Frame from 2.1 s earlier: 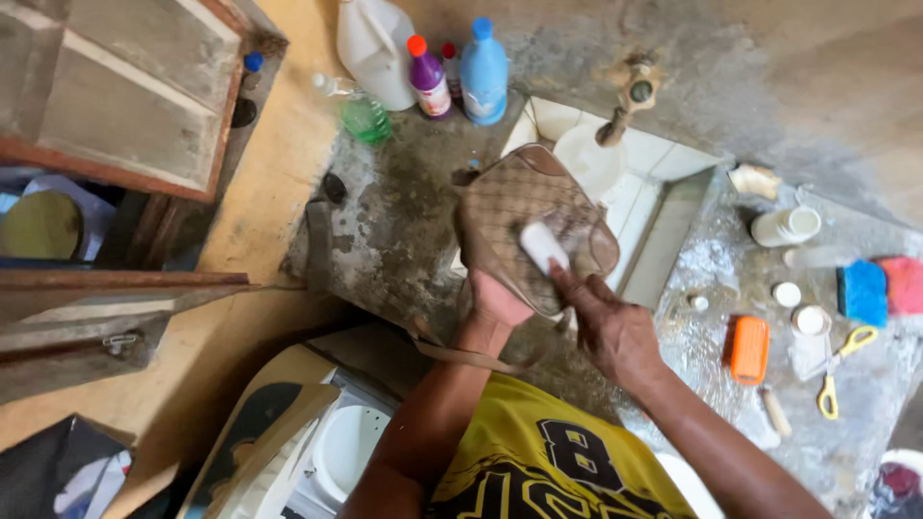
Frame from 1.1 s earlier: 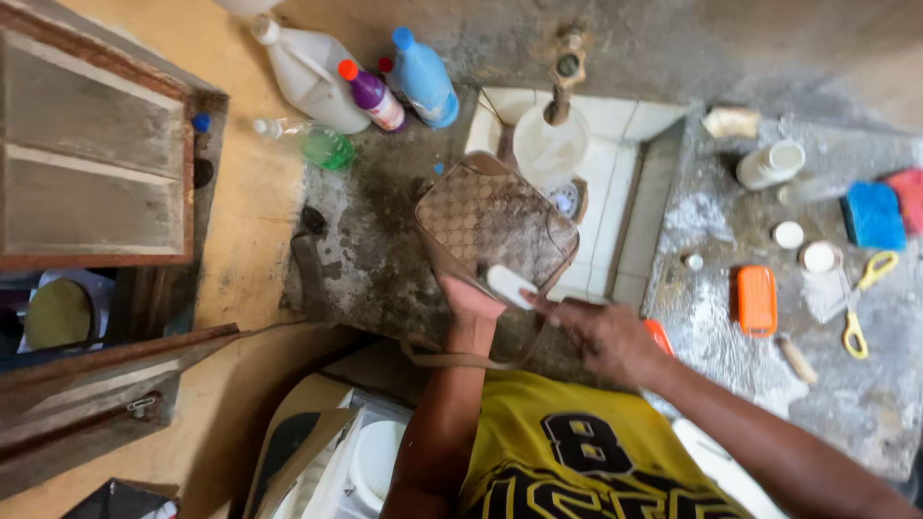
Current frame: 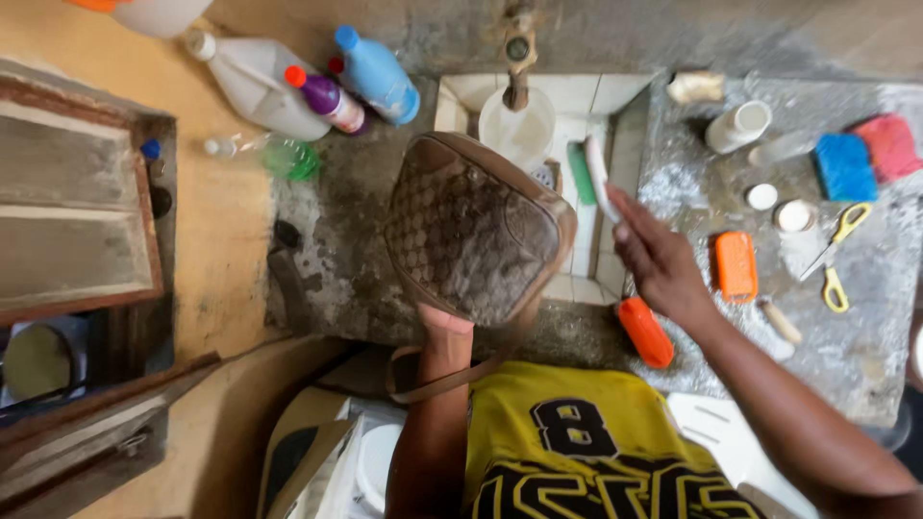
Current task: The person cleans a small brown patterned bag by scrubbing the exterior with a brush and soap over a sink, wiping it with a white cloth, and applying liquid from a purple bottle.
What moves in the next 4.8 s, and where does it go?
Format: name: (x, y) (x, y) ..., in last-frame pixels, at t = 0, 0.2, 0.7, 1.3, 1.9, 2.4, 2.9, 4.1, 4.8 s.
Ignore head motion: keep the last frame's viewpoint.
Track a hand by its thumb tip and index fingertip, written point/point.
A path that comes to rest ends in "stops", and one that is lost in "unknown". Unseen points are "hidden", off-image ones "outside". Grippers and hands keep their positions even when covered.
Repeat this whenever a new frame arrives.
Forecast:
small brown patterned bag: (479, 228) (489, 238) (487, 231) (481, 246) (482, 254) (476, 247) (450, 254) (459, 250) (468, 259)
white scrub brush with green bristles: (606, 195) (652, 187) (544, 227) (607, 147) (522, 248) (484, 311) (546, 125) (488, 311) (529, 296)
left hand: (414, 244)/(448, 209) (422, 243)/(460, 208) (416, 252)/(448, 200) (402, 261)/(451, 211) (407, 262)/(446, 215) (414, 271)/(444, 239) (387, 273)/(409, 232) (398, 262)/(425, 223) (401, 262)/(438, 220)
right hand: (622, 237)/(616, 193) (655, 238)/(655, 193) (574, 289)/(544, 258) (622, 205)/(610, 156) (558, 290)/(530, 254) (534, 329)/(494, 302) (553, 143)/(541, 124) (510, 328)/(477, 291) (571, 329)/(542, 282)

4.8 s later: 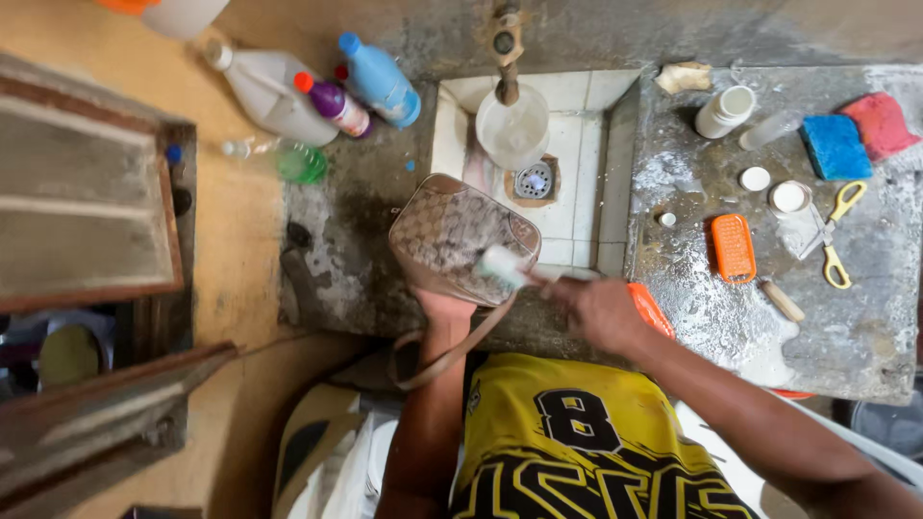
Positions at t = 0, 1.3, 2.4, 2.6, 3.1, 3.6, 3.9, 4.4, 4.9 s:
small brown patterned bag: (463, 241) (459, 221) (459, 219) (456, 234) (462, 252) (470, 242) (483, 242) (478, 244) (469, 270)
white scrub brush with green bristles: (524, 275) (513, 278) (484, 270) (557, 169) (546, 204) (527, 214) (514, 215) (499, 202) (541, 142)
left hand: (398, 244)/(433, 203) (394, 243)/(430, 195) (394, 237)/(443, 196) (387, 257)/(429, 212) (394, 254)/(438, 214) (410, 241)/(448, 206) (416, 239)/(452, 207) (417, 239)/(450, 211) (407, 265)/(438, 234)
right hand: (566, 307)/(536, 261) (549, 307)/(517, 270) (547, 279)/(512, 255) (572, 203)/(562, 179) (566, 247)/(554, 207) (540, 275)/(520, 225) (529, 274)/(505, 234) (522, 260)/(497, 223) (551, 158)/(532, 135)

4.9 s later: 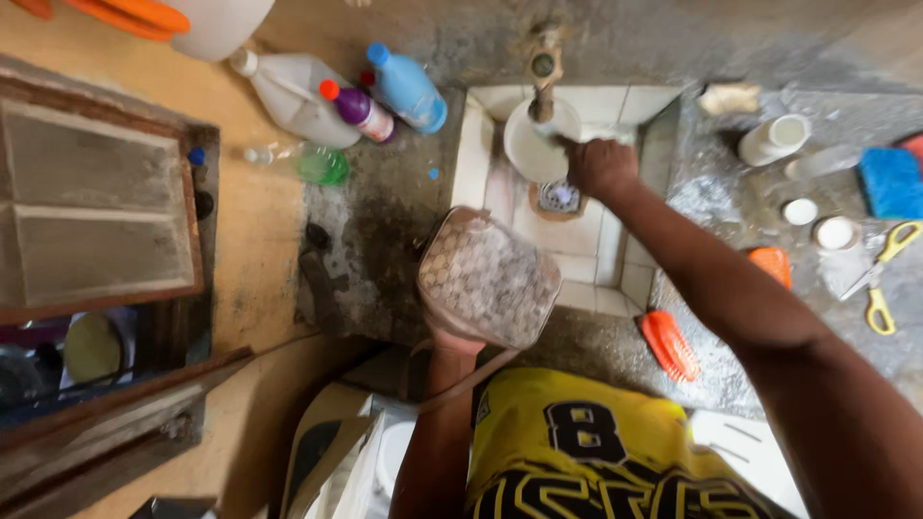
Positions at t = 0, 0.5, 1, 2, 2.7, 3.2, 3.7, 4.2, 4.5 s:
small brown patterned bag: (489, 278) (482, 260) (501, 251) (513, 232) (514, 245) (510, 258) (509, 242) (501, 246) (503, 251)
white scrub brush with green bristles: (562, 143) (492, 232) (488, 244) (505, 260) (502, 246) (516, 207) (553, 183) (541, 218) (505, 209)
left hand: (426, 274)/(456, 242) (431, 253)/(468, 229) (447, 245)/(488, 223) (448, 232)/(487, 210) (455, 247)/(489, 219) (452, 251)/(487, 225) (442, 257)/(472, 222) (427, 262)/(467, 225) (435, 259)/(469, 223)
right hand: (573, 159)/(554, 135) (526, 238)/(503, 208) (520, 255)/(497, 220) (526, 297)/(503, 254) (535, 266)/(510, 218) (547, 239)/(528, 199) (563, 241)/(543, 202) (570, 251)/(544, 216) (549, 251)/(524, 214)

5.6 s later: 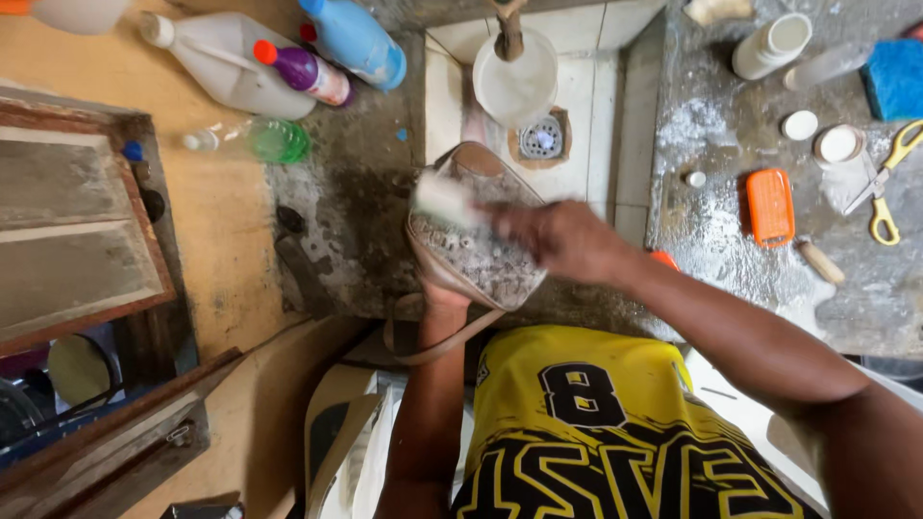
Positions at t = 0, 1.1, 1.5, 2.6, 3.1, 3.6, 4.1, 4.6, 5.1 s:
small brown patterned bag: (476, 228) (454, 205) (457, 216) (507, 223) (512, 203) (502, 226) (490, 211) (479, 217) (468, 209)
white scrub brush with green bristles: (470, 211) (500, 248) (534, 232) (588, 163) (538, 260) (591, 219) (543, 283) (477, 255) (558, 82)
left hand: (419, 232)/(452, 206) (386, 223)/(416, 179) (400, 230)/(433, 187) (443, 245)/(465, 194) (441, 227)/(472, 184) (430, 238)/(469, 193) (422, 223)/(466, 182) (412, 222)/(450, 191) (403, 217)/(443, 178)
right hand: (518, 241)/(479, 208) (546, 274)/(511, 244) (579, 252)/(548, 218) (592, 225)/(574, 189) (602, 282)/(570, 251) (615, 284)/(586, 238) (562, 312)/(530, 269) (522, 297)/(482, 244) (571, 95)/(557, 73)

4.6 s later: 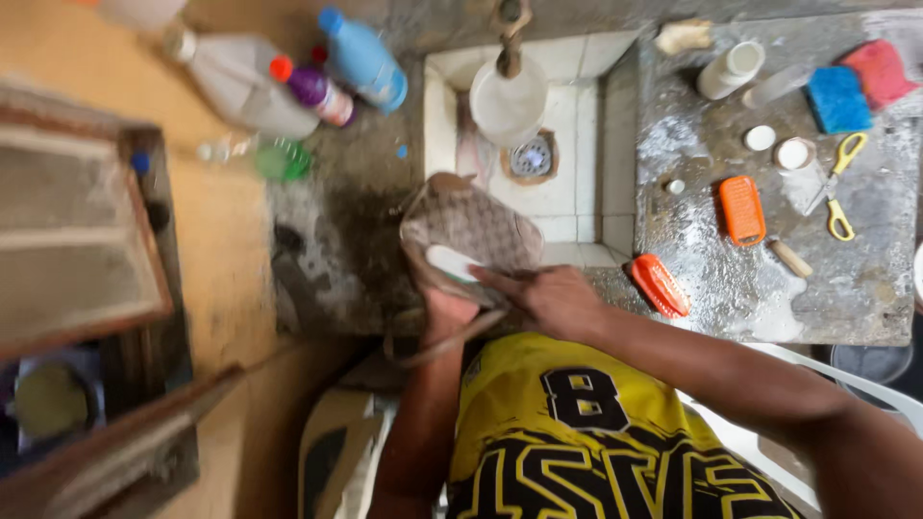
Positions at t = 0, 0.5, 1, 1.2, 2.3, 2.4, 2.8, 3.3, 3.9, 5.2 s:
small brown patterned bag: (470, 238) (461, 229) (462, 222) (463, 226) (455, 202) (458, 199) (465, 204) (464, 196) (468, 197) (611, 252)
white scrub brush with green bristles: (472, 272) (543, 117) (499, 209) (497, 179) (533, 117) (545, 132) (549, 224) (571, 219) (655, 216) (701, 267)
left hand: (406, 241)/(442, 213) (399, 236)/(437, 200) (401, 227)/(439, 196) (402, 232)/(443, 196) (400, 218)/(434, 181) (400, 215)/(438, 179) (410, 217)/(442, 182) (395, 227)/(441, 181) (392, 243)/(440, 200) (604, 291)/(598, 252)
right hand: (514, 313)/(477, 261) (555, 128)/(541, 109) (538, 248)/(512, 233) (532, 230)/(498, 189) (537, 142)/(524, 116) (560, 163)/(546, 142) (579, 263)/(548, 231) (598, 255)/(582, 222) (667, 255)/(662, 219) (676, 286)/(671, 287)

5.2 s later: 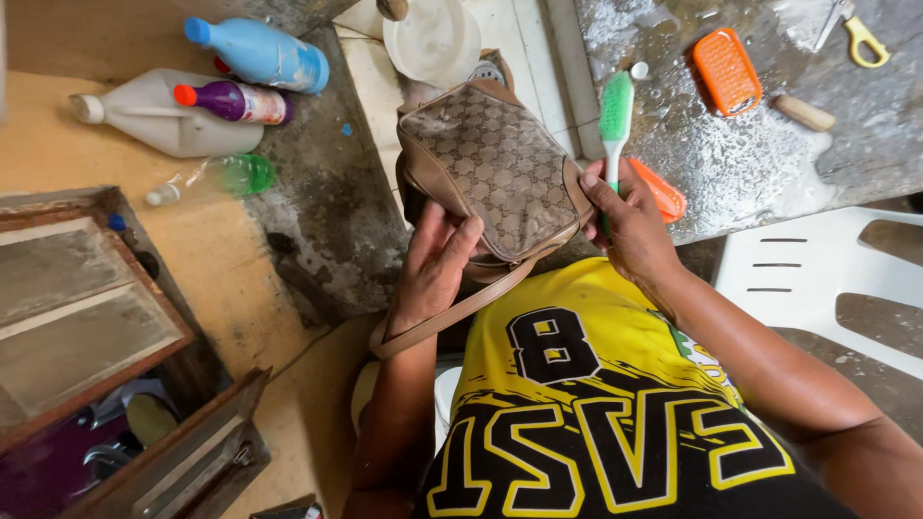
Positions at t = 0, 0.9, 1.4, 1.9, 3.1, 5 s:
small brown patterned bag: (490, 170) (444, 141) (440, 134) (452, 137) (405, 132) (450, 220)
white scrub brush with green bristles: (613, 144) (508, 235) (491, 202) (452, 163) (510, 174) (725, 130)
left hand: (469, 220)/(472, 176) (414, 175)/(422, 152) (420, 165)/(429, 156) (425, 164)/(436, 153) (387, 168)/(390, 144) (367, 265)/(359, 204)
right hand: (588, 177)/(589, 179) (558, 268)/(512, 216) (519, 240)/(483, 186) (497, 213)/(469, 159) (538, 211)/(496, 170) (581, 402)/(530, 421)

